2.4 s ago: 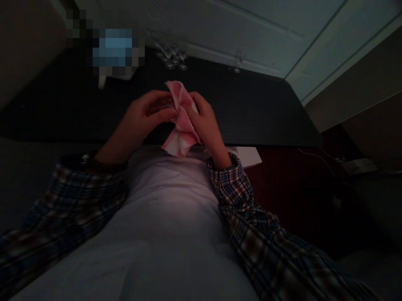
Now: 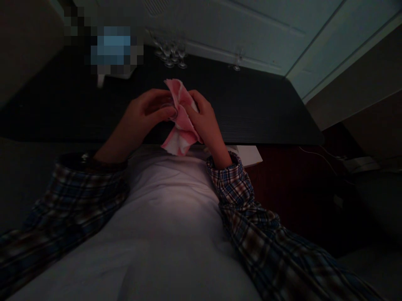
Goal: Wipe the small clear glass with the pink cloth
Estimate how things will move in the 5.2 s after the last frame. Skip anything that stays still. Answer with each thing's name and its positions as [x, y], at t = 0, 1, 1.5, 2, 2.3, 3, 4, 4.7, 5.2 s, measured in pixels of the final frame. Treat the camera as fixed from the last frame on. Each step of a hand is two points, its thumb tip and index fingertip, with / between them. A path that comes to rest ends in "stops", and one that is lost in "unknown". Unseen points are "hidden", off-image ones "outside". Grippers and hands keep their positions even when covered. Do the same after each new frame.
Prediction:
left hand: [175, 113]/[177, 96] [176, 113]/[177, 96] [177, 113]/[178, 96] [177, 113]/[177, 96] [176, 113]/[177, 96] [176, 113]/[178, 96] [176, 114]/[177, 95] [171, 111]/[172, 91] [166, 105]/[171, 95]

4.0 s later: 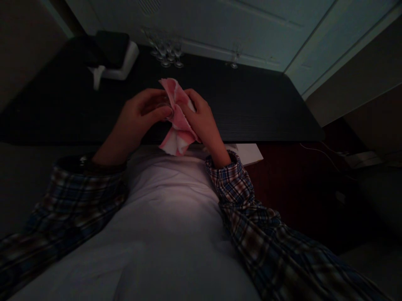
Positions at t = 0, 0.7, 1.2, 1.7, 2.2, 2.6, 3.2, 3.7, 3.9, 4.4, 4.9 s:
left hand: [173, 114]/[173, 95] [168, 111]/[168, 91] [162, 105]/[168, 95] [170, 114]/[167, 90] [174, 123]/[164, 90] [175, 126]/[163, 88] [170, 116]/[168, 89] [171, 117]/[166, 87] [172, 120]/[168, 89] [173, 125]/[163, 86] [160, 106]/[163, 87]

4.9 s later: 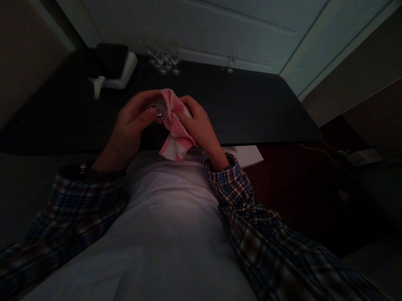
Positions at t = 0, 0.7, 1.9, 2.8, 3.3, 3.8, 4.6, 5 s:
small clear stemmed glass: [160, 111] [163, 112] [163, 109] [146, 103] [144, 103] [145, 102] [153, 105] [153, 105]
left hand: [158, 113]/[161, 95] [172, 132]/[161, 94] [173, 125]/[160, 95] [167, 118]/[146, 95] [163, 114]/[149, 96] [163, 115]/[143, 87] [166, 114]/[160, 95] [166, 116]/[159, 95]

